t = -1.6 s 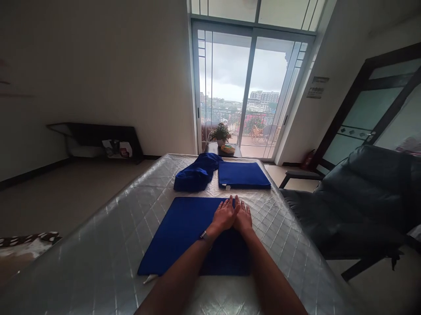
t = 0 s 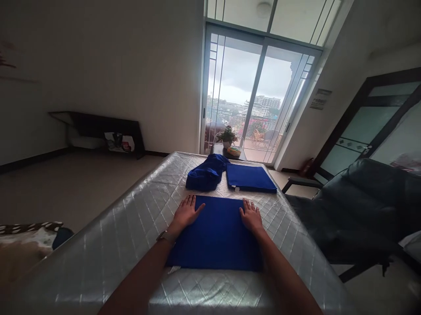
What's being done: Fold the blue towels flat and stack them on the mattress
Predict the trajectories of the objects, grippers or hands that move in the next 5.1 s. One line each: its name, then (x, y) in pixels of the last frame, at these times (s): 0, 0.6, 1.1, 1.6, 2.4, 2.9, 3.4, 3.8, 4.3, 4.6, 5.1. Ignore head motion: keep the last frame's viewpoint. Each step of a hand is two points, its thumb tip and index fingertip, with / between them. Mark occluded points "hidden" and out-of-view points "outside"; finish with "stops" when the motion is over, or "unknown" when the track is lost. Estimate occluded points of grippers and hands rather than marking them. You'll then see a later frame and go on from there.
left hand: (204, 204)/(194, 196) (203, 204)/(194, 196) (232, 214)/(229, 203) (249, 212)/(247, 203) (198, 205)/(191, 196) (199, 204)/(192, 196) (199, 203)/(190, 195) (237, 225)/(235, 211) (232, 224)/(226, 211) (199, 222)/(192, 208) (197, 222)/(190, 209)

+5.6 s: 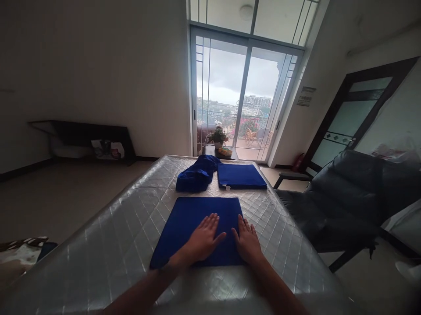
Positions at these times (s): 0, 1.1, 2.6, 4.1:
left hand: (222, 235)/(221, 217) (185, 236)/(180, 220) (176, 252)/(174, 232) (162, 277)/(169, 254)
right hand: (233, 230)/(239, 216) (234, 232)/(238, 216) (234, 243)/(238, 225) (237, 256)/(240, 238)

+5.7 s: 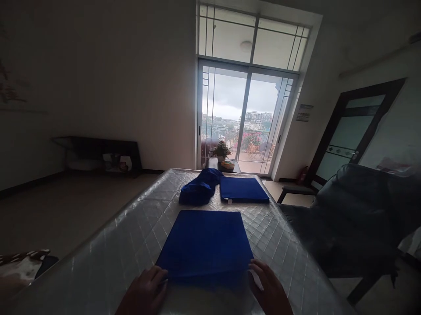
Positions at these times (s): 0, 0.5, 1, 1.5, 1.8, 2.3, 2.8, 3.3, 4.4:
blue towel: (208, 244) (213, 243) (225, 268) (247, 262) (244, 213) (242, 175) (242, 186) stops
left hand: (163, 283)/(174, 278) (151, 291)/(167, 268) unknown
right hand: (253, 276)/(248, 267) (263, 274)/(259, 264) (303, 278)/(294, 262) (337, 244)/(325, 226) (282, 178)/(279, 180) (269, 181)/(267, 180) (268, 196)/(266, 195) (265, 198)/(263, 194) (253, 200)/(252, 195)

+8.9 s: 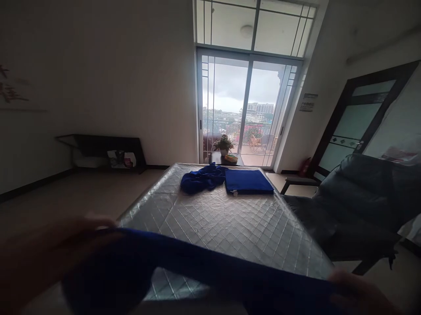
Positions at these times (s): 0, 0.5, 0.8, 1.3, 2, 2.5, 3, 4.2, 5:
blue towel: (229, 278) (230, 272) (227, 270) (220, 246) (221, 229) (220, 233) stops

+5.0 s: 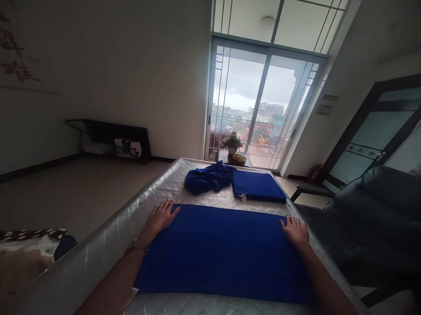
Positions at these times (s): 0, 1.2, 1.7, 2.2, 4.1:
left hand: (179, 209)/(172, 200) (176, 209)/(171, 201) (221, 218)/(218, 209) (208, 217)/(202, 206) unknown

